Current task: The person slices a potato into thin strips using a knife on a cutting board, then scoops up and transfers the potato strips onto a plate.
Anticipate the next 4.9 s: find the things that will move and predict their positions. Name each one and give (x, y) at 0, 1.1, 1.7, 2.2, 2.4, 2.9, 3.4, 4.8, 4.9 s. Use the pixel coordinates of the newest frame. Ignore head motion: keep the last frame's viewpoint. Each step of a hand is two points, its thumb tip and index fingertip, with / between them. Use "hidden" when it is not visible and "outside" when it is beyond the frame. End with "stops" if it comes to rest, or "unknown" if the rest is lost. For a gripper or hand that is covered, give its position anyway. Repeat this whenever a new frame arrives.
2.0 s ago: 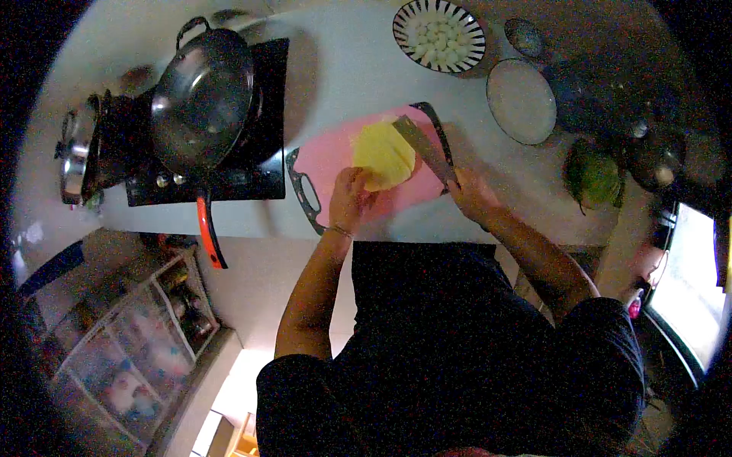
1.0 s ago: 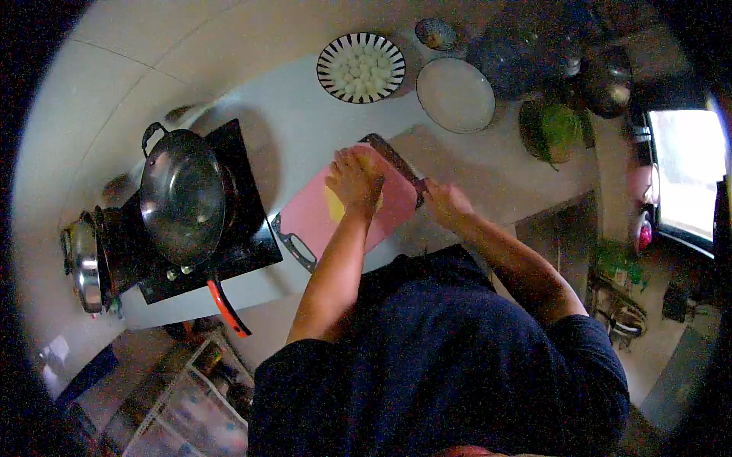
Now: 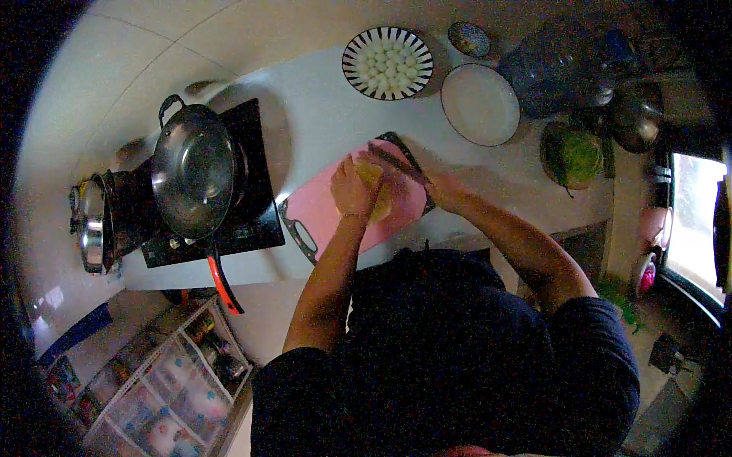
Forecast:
kitchen knife: (399, 165) (388, 168) (404, 166) (394, 165) (388, 170) (380, 173) (371, 178) (362, 168) (367, 167)
left hand: (378, 178)/(351, 157) (386, 208)/(381, 179) (386, 183)/(370, 157) (388, 189)/(375, 171) (382, 193)/(373, 174) (373, 202)/(371, 186) stops
right hand: (425, 185)/(423, 179) (417, 185)/(418, 176) (430, 189)/(431, 181) (425, 189)/(422, 176) (417, 188)/(412, 177) (416, 199)/(414, 187) (407, 199)/(406, 192) (397, 180)/(386, 163) (403, 183)/(392, 166)

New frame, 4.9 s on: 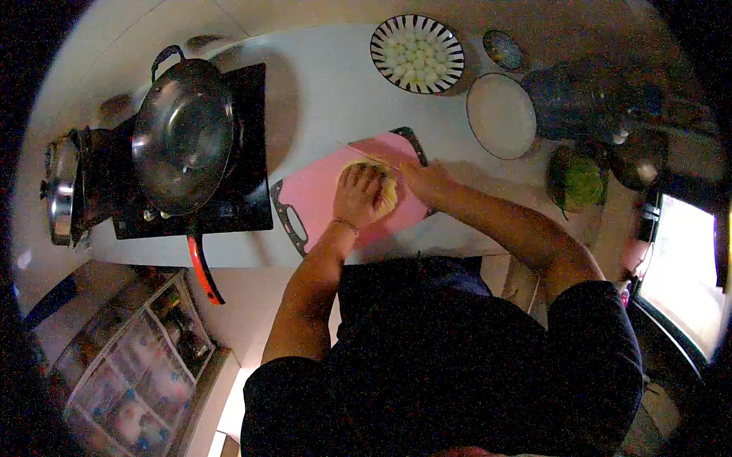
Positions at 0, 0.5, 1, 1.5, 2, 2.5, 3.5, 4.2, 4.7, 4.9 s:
kitchen knife: (377, 158) (366, 162) (379, 173) (363, 162) (384, 175) (372, 162) (364, 166) (371, 173) (369, 162) (376, 181)
right hand: (414, 181)/(403, 161) (397, 182)/(399, 170) (415, 194)/(416, 182) (399, 184)/(385, 157) (418, 197)/(419, 186) (397, 182)/(396, 165) (395, 183)/(394, 167) (401, 185)/(399, 173) (410, 187)/(408, 172) (423, 211)/(414, 195)

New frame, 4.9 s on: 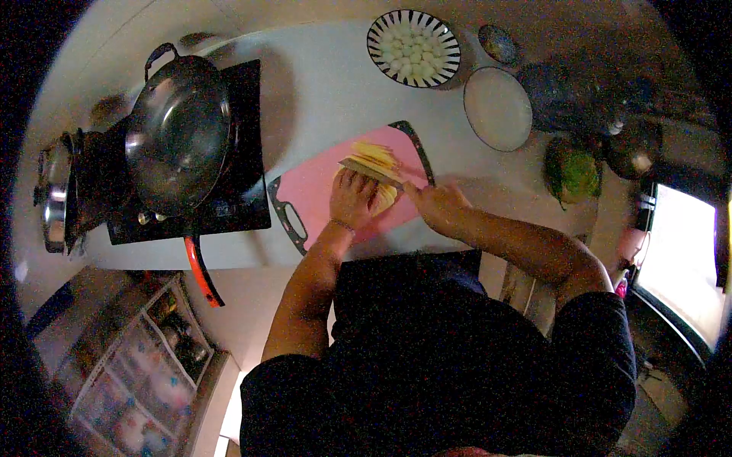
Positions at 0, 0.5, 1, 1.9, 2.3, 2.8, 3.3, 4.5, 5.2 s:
kitchen knife: (375, 175) (372, 172) (406, 140) (421, 159) (391, 168) (395, 157) (389, 158) (386, 162) (376, 161)
left hand: (379, 195)/(376, 177) (381, 196)/(377, 177) (393, 185)/(388, 166) (390, 196)/(388, 166) (383, 197)/(381, 174) (383, 194)/(384, 173) (383, 194)/(385, 173) (389, 186)/(391, 173) (387, 190)/(381, 172)
right hand: (423, 204)/(414, 188) (414, 197)/(410, 183) (433, 171)/(437, 162) (449, 199)/(451, 184) (436, 190)/(427, 176) (431, 184)/(426, 173) (423, 171)/(419, 161) (425, 183)/(415, 168) (398, 170)/(405, 174)

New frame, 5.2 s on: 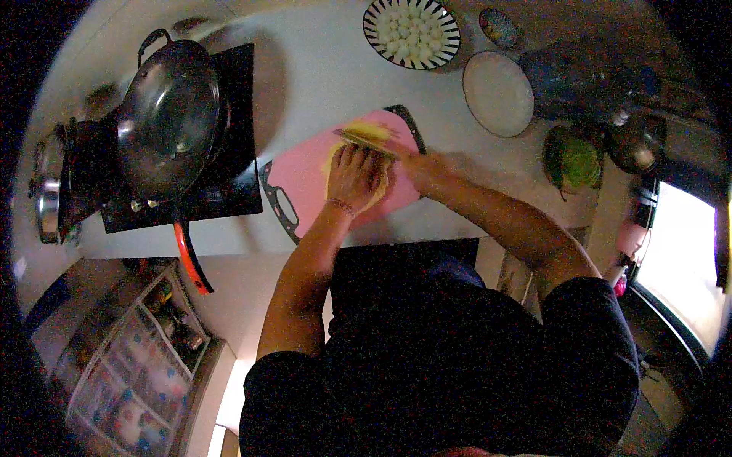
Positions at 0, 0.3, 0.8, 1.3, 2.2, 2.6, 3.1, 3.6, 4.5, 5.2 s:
kitchen knife: (369, 144) (367, 139) (375, 153) (376, 152) (369, 143) (368, 150) (371, 146) (363, 144) (364, 142) (368, 162)
right hand: (393, 153)/(400, 158) (399, 152)/(399, 145) (415, 177)/(413, 171) (421, 181)/(415, 165) (396, 149)/(400, 154) (412, 179)/(402, 161) (411, 168)/(407, 159) (391, 159)/(390, 146) (388, 146)/(394, 146) (415, 192)/(412, 182)

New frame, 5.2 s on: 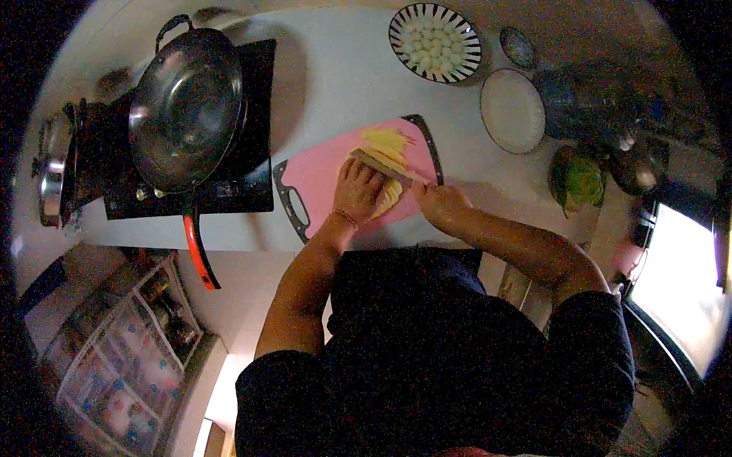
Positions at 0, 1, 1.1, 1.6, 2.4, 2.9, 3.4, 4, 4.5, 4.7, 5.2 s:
kitchen knife: (384, 169) (380, 153) (381, 153) (374, 159) (372, 156) (382, 169) (378, 153) (372, 158) (377, 163) (373, 157) (378, 167)
right hand: (427, 202)/(425, 192) (420, 182)/(417, 169) (421, 177)/(415, 158) (411, 185)/(406, 164) (404, 171)/(403, 162) (421, 201)/(420, 192) (408, 174)/(410, 166) (398, 174)/(408, 179) (405, 185)/(408, 180) (407, 188)/(408, 174) (409, 195)/(409, 185)

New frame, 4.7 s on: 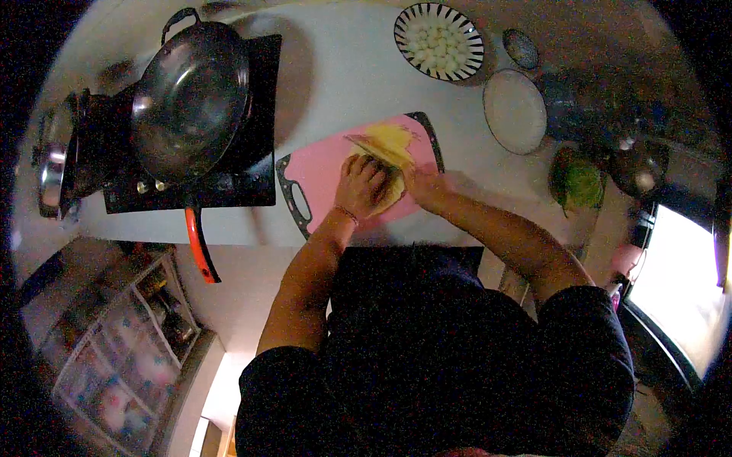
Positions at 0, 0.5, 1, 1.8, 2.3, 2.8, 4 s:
kitchen knife: (376, 154) (382, 162) (376, 154) (372, 157) (381, 166) (375, 152) (385, 172)
right hand: (410, 185)/(411, 172) (413, 190)/(413, 181) (407, 178)/(408, 163) (403, 181)/(408, 179) (410, 189)/(413, 183) (411, 174)/(413, 165) (420, 202)/(412, 190)

